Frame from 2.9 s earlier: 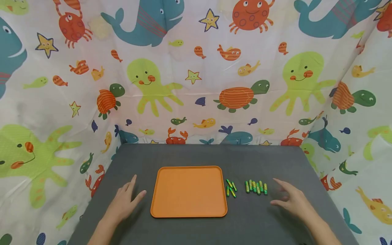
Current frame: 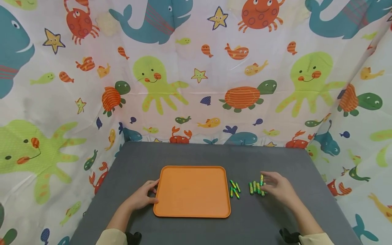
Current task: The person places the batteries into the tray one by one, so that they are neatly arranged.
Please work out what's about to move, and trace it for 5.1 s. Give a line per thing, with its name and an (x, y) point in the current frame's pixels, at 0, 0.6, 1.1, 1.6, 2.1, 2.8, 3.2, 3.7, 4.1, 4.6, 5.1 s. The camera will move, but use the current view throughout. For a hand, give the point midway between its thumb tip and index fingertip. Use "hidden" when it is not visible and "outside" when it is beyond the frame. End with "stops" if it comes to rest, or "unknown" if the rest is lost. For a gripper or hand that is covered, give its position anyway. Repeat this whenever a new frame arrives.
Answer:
green and yellow battery: (262, 180) (249, 178) (234, 176) (224, 175) (211, 175) (194, 176) (183, 177) (176, 180) (175, 185) stops
right hand: (260, 178) (248, 176) (233, 176) (222, 175) (211, 175) (194, 175) (184, 176) (177, 179) (176, 183) (177, 180) (181, 172)

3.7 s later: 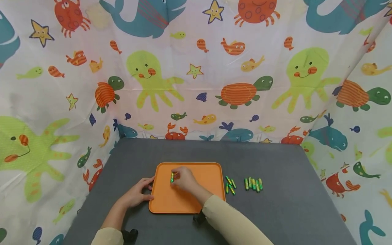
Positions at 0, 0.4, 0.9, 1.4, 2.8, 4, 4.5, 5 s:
right hand: (173, 176) (171, 181) (172, 177) (177, 169) (215, 160) (256, 169) (261, 183) (260, 184)

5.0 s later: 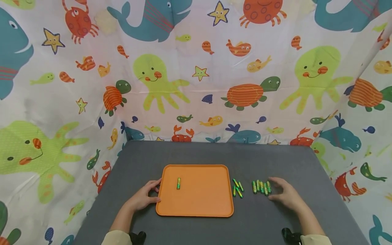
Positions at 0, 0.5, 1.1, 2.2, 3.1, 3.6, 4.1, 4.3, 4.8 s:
green and yellow battery: (269, 186) (269, 189) (272, 182) (234, 172) (194, 175) (184, 180) (182, 183) (182, 183) (185, 185)
right hand: (268, 187) (268, 189) (270, 181) (233, 172) (194, 174) (184, 180) (183, 183) (183, 182) (186, 182)

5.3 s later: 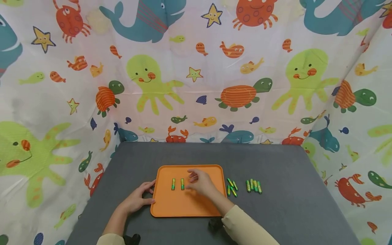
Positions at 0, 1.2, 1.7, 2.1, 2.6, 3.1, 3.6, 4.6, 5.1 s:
green and yellow battery: (259, 187) (259, 187) (259, 187) (259, 187) (259, 187) (259, 189) (262, 185) (240, 174) (226, 174)
right hand: (188, 178) (218, 175) (234, 175) (248, 176) (258, 185) (259, 189) (261, 184) (240, 172) (227, 173)

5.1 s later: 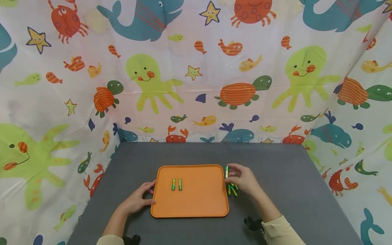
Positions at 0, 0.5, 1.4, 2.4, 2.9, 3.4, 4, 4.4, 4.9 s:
green and yellow battery: (227, 172) (216, 172) (197, 174) (181, 184) (177, 184) stops
right hand: (227, 172) (216, 172) (197, 174) (182, 184) (181, 184) (186, 181) (206, 174) (224, 171) (239, 173)

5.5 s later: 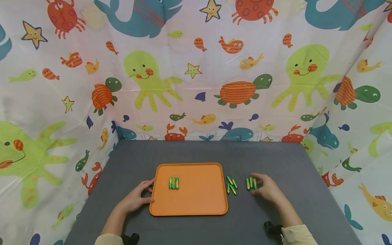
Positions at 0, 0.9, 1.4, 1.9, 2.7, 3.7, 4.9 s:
green and yellow battery: (255, 184) (257, 180) (244, 176) (229, 174) (201, 176) (183, 180) (180, 183)
right hand: (252, 182) (256, 179) (243, 176) (229, 173) (202, 175) (183, 181) (184, 181)

